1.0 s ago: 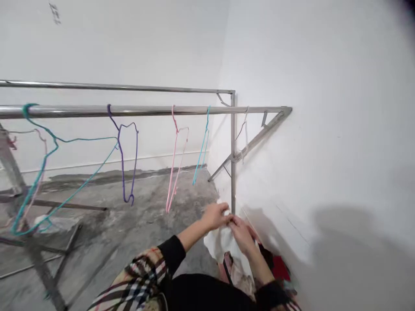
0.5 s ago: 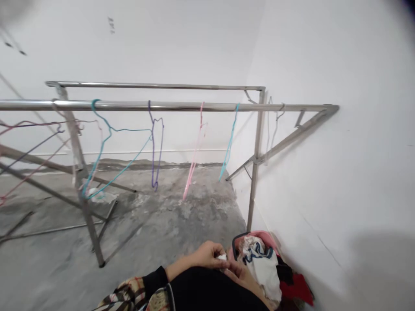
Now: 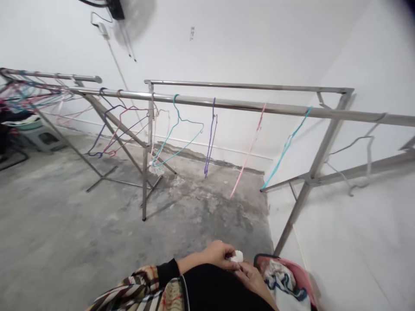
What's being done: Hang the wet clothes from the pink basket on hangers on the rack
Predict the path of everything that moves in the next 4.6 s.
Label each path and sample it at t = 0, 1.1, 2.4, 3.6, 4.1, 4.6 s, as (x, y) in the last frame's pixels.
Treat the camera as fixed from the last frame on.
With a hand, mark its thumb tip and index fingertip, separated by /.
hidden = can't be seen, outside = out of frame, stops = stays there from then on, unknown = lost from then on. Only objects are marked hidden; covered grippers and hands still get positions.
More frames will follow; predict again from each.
cream sleeveless top: (237, 257) (142, 230) (125, 227) (142, 237) (124, 230) (107, 224)
coral pink hanger: (126, 127) (126, 127) (186, 137) hidden (277, 153) (277, 153)
pale pink hanger: (158, 132) (158, 132) (183, 132) hidden hidden hidden
teal hanger: (176, 136) (176, 136) (191, 132) hidden (271, 161) (271, 161)
purple hanger: (211, 138) (211, 138) (211, 138) hidden (284, 155) (284, 155)
light pink hanger: (250, 149) (250, 149) (250, 149) hidden (282, 163) (282, 163)
left hand: (237, 270)/(234, 263) (133, 229)/(140, 233) (120, 221)/(125, 228) (138, 232)/(140, 238) (121, 227)/(126, 233) (102, 222)/(107, 230)
right hand: (234, 270)/(232, 279) (138, 220)/(140, 222) (165, 132)/(169, 131) unknown

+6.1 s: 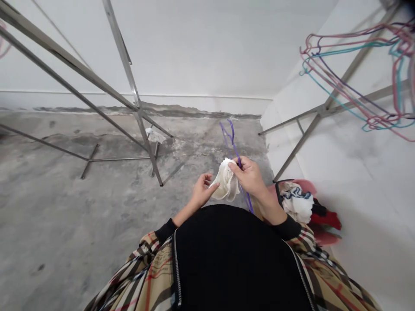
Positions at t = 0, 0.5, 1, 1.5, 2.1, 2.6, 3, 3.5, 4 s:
cream sleeveless top: (225, 180) (234, 179) (230, 184) (209, 177) (215, 177) (227, 183) (229, 189) (229, 193) (226, 189)
purple hanger: (236, 160) (256, 163) (281, 180) (265, 202) (246, 189) (249, 189) (248, 187) (244, 188) (237, 191)
left hand: (219, 184)/(213, 177) (218, 177)/(217, 178) (215, 162)/(216, 166) (210, 159)/(209, 163) (238, 196)/(236, 197) (226, 170)/(227, 161) (238, 183)/(236, 181) (240, 186)/(243, 182) (230, 188)/(233, 184)
right hand: (228, 164)/(230, 168) (254, 169)/(254, 172) (276, 194)/(280, 201) (279, 203)/(271, 207) (248, 184)/(241, 189) (262, 185)/(253, 193) (260, 183)/(249, 189) (257, 191)/(247, 185) (238, 189)/(237, 188)

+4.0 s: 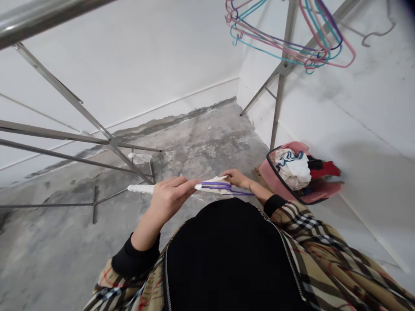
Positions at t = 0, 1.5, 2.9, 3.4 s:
cream sleeveless top: (204, 187) (208, 180) (220, 181) (210, 180)
purple hanger: (207, 186) (190, 174) (213, 165) (204, 168)
left hand: (195, 188)/(199, 182) (180, 180)/(184, 175) (184, 178)/(184, 170) (177, 173)/(180, 170)
right hand: (223, 180)/(222, 179) (234, 173)/(230, 172) (247, 168)/(244, 167) (253, 171)/(248, 165)

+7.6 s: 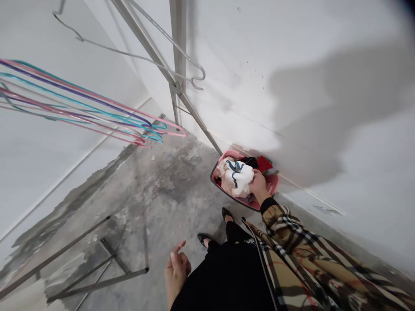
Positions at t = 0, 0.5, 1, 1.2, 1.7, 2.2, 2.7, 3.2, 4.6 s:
white top with blue trim: (239, 176) (222, 206) (185, 276) (148, 301) outside (132, 310) outside outside outside
coral pink hanger: (84, 117) (84, 117) (84, 117) (84, 117) (84, 117) (84, 117) (84, 117) (84, 117) outside
left hand: (176, 248)/(186, 243) (174, 241)/(186, 232) (128, 284)/(132, 252) outside/(88, 292) outside outside/(93, 308) outside outside outside

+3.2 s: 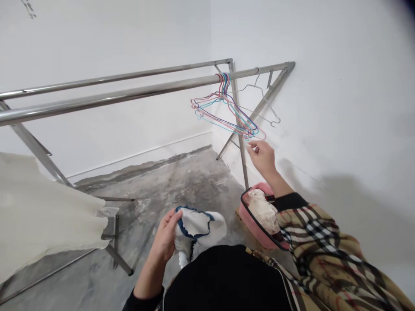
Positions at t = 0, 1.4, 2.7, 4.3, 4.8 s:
white top with blue trim: (198, 229) (188, 229) (190, 217) (202, 225) (204, 227)
coral pink hanger: (222, 111) (214, 112) (227, 213) (220, 218) (225, 226)
left hand: (184, 210)/(183, 215) (182, 218)/(182, 217) (178, 211)/(181, 206) (192, 217)/(201, 215) (199, 223)/(210, 220)
right hand: (246, 149)/(245, 146) (235, 132)/(232, 136) (240, 210)/(235, 214) (228, 216)/(224, 217) unknown

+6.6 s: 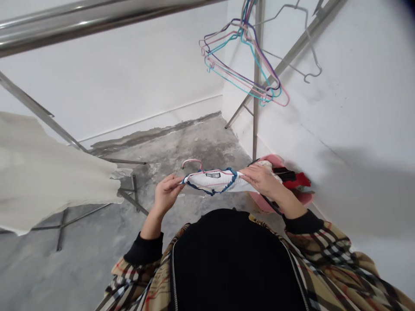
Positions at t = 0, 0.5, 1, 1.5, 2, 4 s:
white top with blue trim: (211, 181) (221, 182) (218, 179) (204, 188) (162, 174) hidden
coral pink hanger: (204, 175) (224, 164) (213, 164) (194, 165) (155, 162) hidden
left hand: (184, 183)/(187, 180) (167, 181)/(167, 178) (179, 177)/(176, 168) (172, 171)/(171, 163) (187, 179)/(181, 169) (220, 189)/(213, 187)
right hand: (240, 176)/(233, 175) (260, 171)/(254, 168) (252, 172)/(248, 170) (236, 180)/(231, 182) (190, 192)/(183, 185) unknown

